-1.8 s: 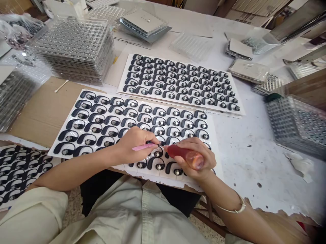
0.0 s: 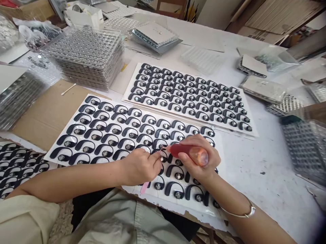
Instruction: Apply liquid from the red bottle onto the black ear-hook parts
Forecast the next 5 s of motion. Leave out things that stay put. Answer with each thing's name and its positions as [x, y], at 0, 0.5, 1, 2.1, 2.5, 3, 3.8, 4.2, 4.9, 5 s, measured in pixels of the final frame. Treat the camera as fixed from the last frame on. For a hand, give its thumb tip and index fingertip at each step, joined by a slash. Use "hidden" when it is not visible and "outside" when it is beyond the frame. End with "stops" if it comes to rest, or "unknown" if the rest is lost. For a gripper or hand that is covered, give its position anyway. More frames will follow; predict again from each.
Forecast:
red squeeze bottle: [188, 153] [188, 154] [188, 153] [189, 153] [192, 153] [205, 163] [192, 165] [192, 165] [193, 167] [194, 167]
right hand: [177, 151]/[183, 144] [176, 152]/[183, 144] [176, 151]/[184, 144] [177, 150]/[184, 144] [181, 151]/[187, 144] [192, 162]/[209, 144] [178, 165]/[187, 153] [179, 165]/[186, 153] [181, 167]/[188, 155] [181, 167]/[188, 156]

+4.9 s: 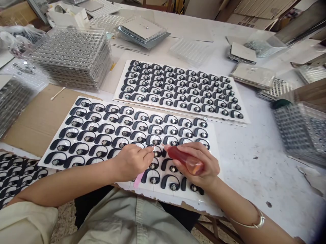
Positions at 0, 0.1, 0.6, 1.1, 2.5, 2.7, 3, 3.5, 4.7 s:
red squeeze bottle: [184, 158] [184, 158] [184, 159] [183, 162] [185, 160] [186, 160] [185, 162] [183, 160] [175, 166]
pink stick tool: [139, 178] [139, 178] [139, 177] [139, 177] [139, 171] [139, 171] [139, 169] [139, 167] [122, 150]
left hand: [150, 155]/[151, 155] [150, 155]/[152, 155] [150, 155]/[152, 155] [149, 154]/[152, 155] [148, 154]/[154, 152] [148, 154]/[154, 153] [148, 152]/[153, 152] [149, 152]/[154, 152] [145, 139]/[146, 135]
right hand: [173, 159]/[178, 147] [173, 159]/[178, 148] [173, 160]/[177, 149] [173, 162]/[177, 151] [175, 159]/[179, 149] [175, 160]/[180, 149] [174, 161]/[177, 150] [173, 161]/[175, 150] [166, 167]/[169, 155]

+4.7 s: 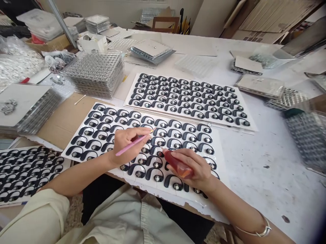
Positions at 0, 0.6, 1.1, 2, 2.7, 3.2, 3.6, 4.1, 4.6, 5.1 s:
red squeeze bottle: [177, 163] [184, 165] [243, 145] [254, 195] [291, 210] [211, 139] [198, 120] [194, 132] [185, 143] [181, 143]
pink stick tool: [131, 144] [108, 118] [93, 118] [90, 123] [112, 115] [128, 110] [135, 114] [140, 166] [142, 167] [142, 169]
white sheet of black ear-hook parts: [143, 141] [143, 141] [147, 146] [136, 146] [134, 148] [132, 150] [144, 156] [142, 151] stops
left hand: [151, 136]/[151, 133] [124, 116]/[123, 114] [107, 116]/[106, 114] [107, 122]/[107, 118] unknown
right hand: [169, 165]/[171, 153] [175, 166]/[180, 155] [244, 138]/[249, 144] [257, 190]/[250, 190] [325, 214]/[302, 211] [236, 128]/[209, 130] [211, 106]/[195, 111] [190, 128]/[191, 125] [175, 143]/[180, 133] [171, 143]/[177, 133]

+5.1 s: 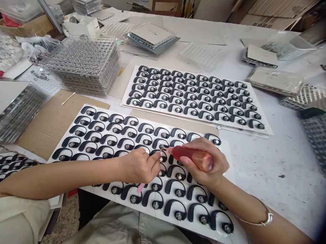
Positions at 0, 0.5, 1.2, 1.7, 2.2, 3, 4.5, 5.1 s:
red squeeze bottle: [192, 157] [189, 158] [190, 157] [190, 159] [195, 161] [190, 162] [192, 167] [194, 165]
right hand: [178, 155]/[186, 145] [176, 157]/[184, 146] [177, 156]/[186, 146] [177, 157]/[185, 147] [182, 158]/[190, 149] [178, 159]/[183, 151] [180, 163]/[186, 156] [182, 161]/[188, 154]

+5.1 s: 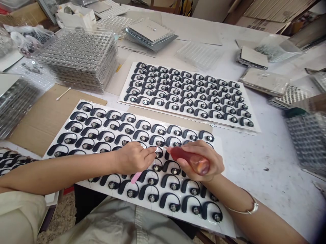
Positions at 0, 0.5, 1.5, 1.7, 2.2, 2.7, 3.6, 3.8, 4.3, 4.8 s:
red squeeze bottle: [189, 159] [188, 159] [190, 163] [189, 162] [186, 161] [182, 165] [206, 124] [196, 128] [187, 134] [185, 134]
pink stick tool: [138, 176] [138, 171] [139, 158] [139, 158] [139, 158] [138, 157] [144, 160] [144, 162] stops
left hand: [153, 156]/[154, 154] [151, 153]/[154, 153] [150, 148]/[156, 147] [151, 148]/[156, 147] [151, 148]/[156, 147] [151, 148]/[155, 147] [159, 143]/[160, 143] stops
right hand: [177, 156]/[184, 149] [178, 156]/[182, 149] [178, 161]/[184, 151] [177, 160]/[182, 150] [173, 160]/[180, 151] [169, 166]/[176, 155] [205, 115]/[204, 116] [188, 124]/[192, 121] [177, 131]/[183, 126] [174, 131]/[180, 126]

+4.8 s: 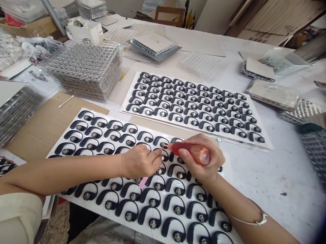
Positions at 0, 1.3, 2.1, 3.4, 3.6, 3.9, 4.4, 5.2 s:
red squeeze bottle: [190, 152] [196, 157] [191, 156] [193, 159] [193, 159] [193, 159] [192, 159] [190, 162]
pink stick tool: [144, 180] [144, 179] [144, 180] [144, 178] [144, 178] [143, 178] [144, 175] [144, 166]
left hand: [160, 160]/[160, 157] [159, 157]/[158, 157] [159, 158]/[159, 157] [159, 157]/[158, 157] [159, 158]/[157, 158] [159, 157]/[158, 157] [160, 157]/[159, 157] [161, 152]/[163, 152]
right hand: [178, 147]/[185, 143] [182, 151]/[190, 146] [178, 151]/[187, 145] [180, 152]/[190, 149] [179, 153]/[189, 149] [179, 154]/[189, 150] [180, 153]/[190, 150] [177, 159]/[185, 151]

